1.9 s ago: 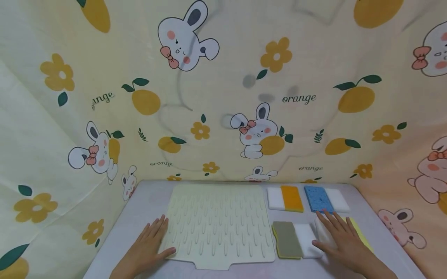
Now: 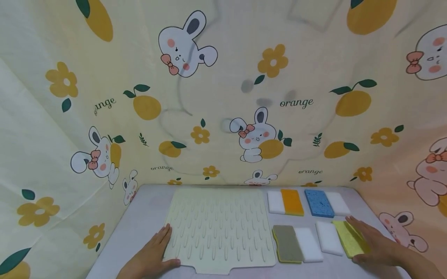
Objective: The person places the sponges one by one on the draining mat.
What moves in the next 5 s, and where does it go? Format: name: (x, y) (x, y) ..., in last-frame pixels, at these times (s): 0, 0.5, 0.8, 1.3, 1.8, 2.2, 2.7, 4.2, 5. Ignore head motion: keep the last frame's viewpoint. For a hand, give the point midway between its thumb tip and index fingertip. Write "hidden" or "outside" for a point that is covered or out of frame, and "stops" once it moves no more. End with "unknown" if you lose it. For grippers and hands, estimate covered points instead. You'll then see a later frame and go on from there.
yellow sponge: (351, 238) (351, 238) (350, 237) (350, 237) (347, 230) (349, 227) (341, 219) (265, 210) (239, 207)
right hand: (352, 235) (351, 236) (349, 234) (352, 237) (350, 228) (350, 226) (343, 219) (269, 208) (245, 205)

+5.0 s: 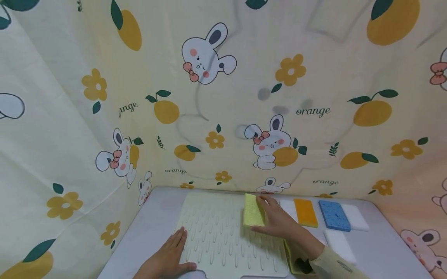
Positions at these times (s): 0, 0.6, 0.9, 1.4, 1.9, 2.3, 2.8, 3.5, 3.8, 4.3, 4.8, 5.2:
yellow sponge: (254, 211) (242, 208) (236, 208) (227, 207) (216, 206) (208, 206) stops
right hand: (258, 212) (246, 210) (240, 209) (232, 208) (221, 206) (213, 207) (210, 206) (210, 205) (210, 205) (217, 204) (228, 206) (240, 210)

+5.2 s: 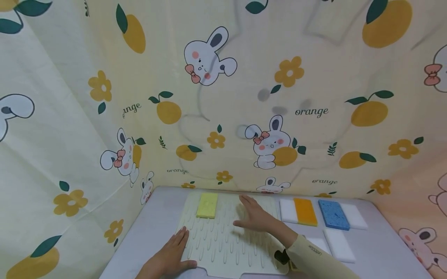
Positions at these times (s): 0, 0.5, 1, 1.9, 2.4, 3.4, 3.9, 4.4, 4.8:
right hand: (241, 208) (259, 213) (273, 217) (296, 225) (310, 229) (330, 235) (334, 237) (332, 239) (335, 242)

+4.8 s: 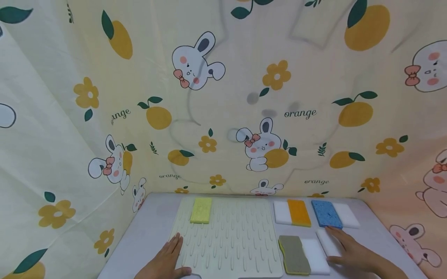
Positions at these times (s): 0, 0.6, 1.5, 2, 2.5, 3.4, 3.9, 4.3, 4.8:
white sponge: (328, 243) (331, 244) (324, 232) (310, 231) (298, 228) (279, 223) (271, 221) (263, 220) (256, 219)
right hand: (329, 242) (332, 243) (326, 232) (313, 230) (300, 228) (282, 222) (273, 220) (265, 219) (258, 217)

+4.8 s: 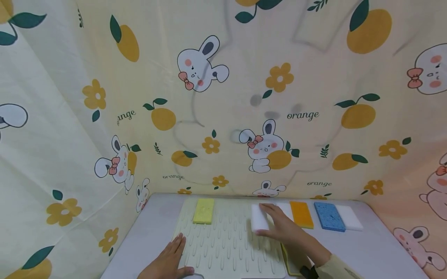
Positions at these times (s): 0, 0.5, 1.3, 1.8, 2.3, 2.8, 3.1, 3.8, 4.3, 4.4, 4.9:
white sponge: (259, 219) (247, 217) (233, 214) (227, 213) (224, 212) stops
right hand: (261, 218) (250, 216) (236, 215) (230, 214) (227, 212) (226, 210) (225, 210) (226, 210) (231, 210) (232, 209) (243, 210)

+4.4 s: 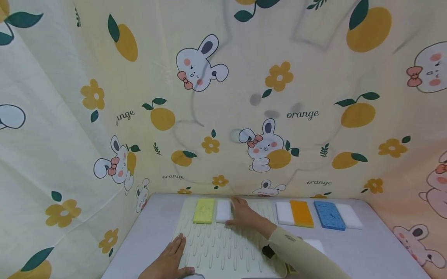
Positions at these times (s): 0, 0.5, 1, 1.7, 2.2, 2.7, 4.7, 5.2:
right hand: (232, 209) (243, 209) (255, 207) (279, 205) (307, 203) (331, 206) unknown

